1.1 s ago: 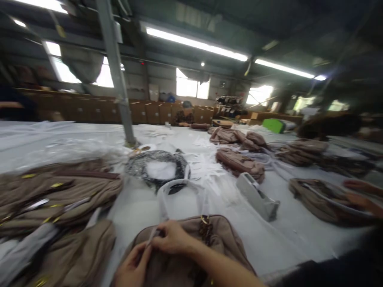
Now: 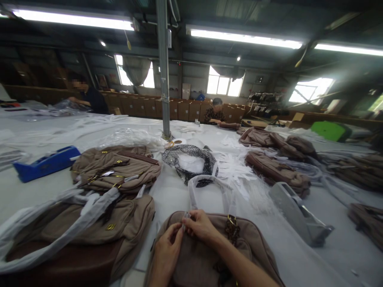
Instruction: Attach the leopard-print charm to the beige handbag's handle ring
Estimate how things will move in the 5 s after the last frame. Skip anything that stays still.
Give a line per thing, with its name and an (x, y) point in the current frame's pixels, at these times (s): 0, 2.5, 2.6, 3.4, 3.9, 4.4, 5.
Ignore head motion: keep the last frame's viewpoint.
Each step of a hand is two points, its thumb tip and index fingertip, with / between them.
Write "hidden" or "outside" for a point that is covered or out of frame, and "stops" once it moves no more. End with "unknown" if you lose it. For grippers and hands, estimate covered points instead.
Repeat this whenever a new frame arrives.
right hand: (181, 220)/(184, 227) (242, 223)/(240, 224) (214, 225)/(211, 227) (186, 227)/(185, 230) (187, 227)/(185, 234) (187, 230)/(186, 234) (191, 229)/(184, 221)

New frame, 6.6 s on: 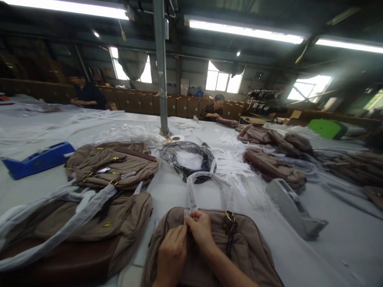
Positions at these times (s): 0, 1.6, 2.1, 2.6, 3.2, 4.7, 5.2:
leopard-print charm: (229, 226) (225, 230) hidden hidden hidden (221, 229) (221, 229)
left hand: (184, 235)/(190, 225) (230, 225)/(218, 209) unknown
right hand: (185, 216)/(186, 219) (234, 249)/(228, 242) (321, 277)/(318, 279) (328, 270)/(323, 268) outside (280, 252)/(271, 246) (285, 247)/(271, 239)

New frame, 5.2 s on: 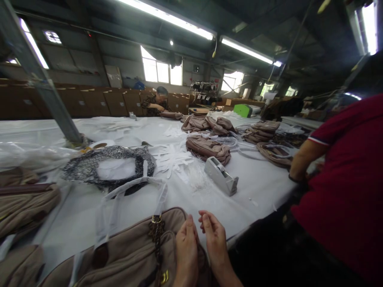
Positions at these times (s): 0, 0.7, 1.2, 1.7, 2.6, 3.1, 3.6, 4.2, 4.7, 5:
leopard-print charm: (156, 231) (156, 231) (158, 228) (160, 231) hidden hidden hidden (160, 237) (155, 244) (153, 247)
thin clear plastic loop fastener: hidden hidden hidden hidden (169, 226) (168, 226) (168, 225) (162, 225) (161, 228) (160, 229)
left hand: (192, 216)/(195, 233) (182, 229)/(180, 237) (159, 222)/(154, 218) (159, 220)/(153, 222) unknown
right hand: (205, 216)/(200, 214) (198, 213)/(198, 206) (176, 225)/(174, 230) (176, 221)/(174, 227) (177, 223)/(175, 231) (175, 223)/(172, 231) (175, 222)/(172, 230) (168, 225)/(164, 231) (169, 226)/(167, 233) (169, 228)/(166, 234)

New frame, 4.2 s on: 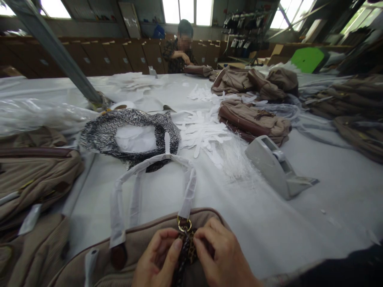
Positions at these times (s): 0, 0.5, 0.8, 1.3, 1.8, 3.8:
leopard-print charm: (189, 248) (182, 253) (179, 258) (174, 264) (167, 265) (184, 245)
thin clear plastic loop fastener: (191, 234) (190, 237) (189, 239) (186, 237) (185, 240) hidden
left hand: (185, 241)/(180, 235) (179, 240)/(176, 237) (179, 239)/(179, 235) (179, 240)/(183, 237) (179, 238)/(187, 241) (185, 226)/(186, 233)
right hand: (199, 238)/(195, 246) (202, 241)/(199, 251) (201, 244)/(198, 253) (197, 241)/(193, 249) (194, 247)/(191, 255) (196, 230)/(191, 232)

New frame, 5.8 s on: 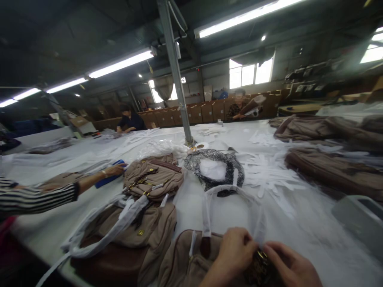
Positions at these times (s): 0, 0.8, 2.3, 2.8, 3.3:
leopard-print charm: (259, 265) (252, 265) hidden hidden (247, 264)
right hand: (262, 246)/(259, 250) (264, 255)/(267, 263) unknown

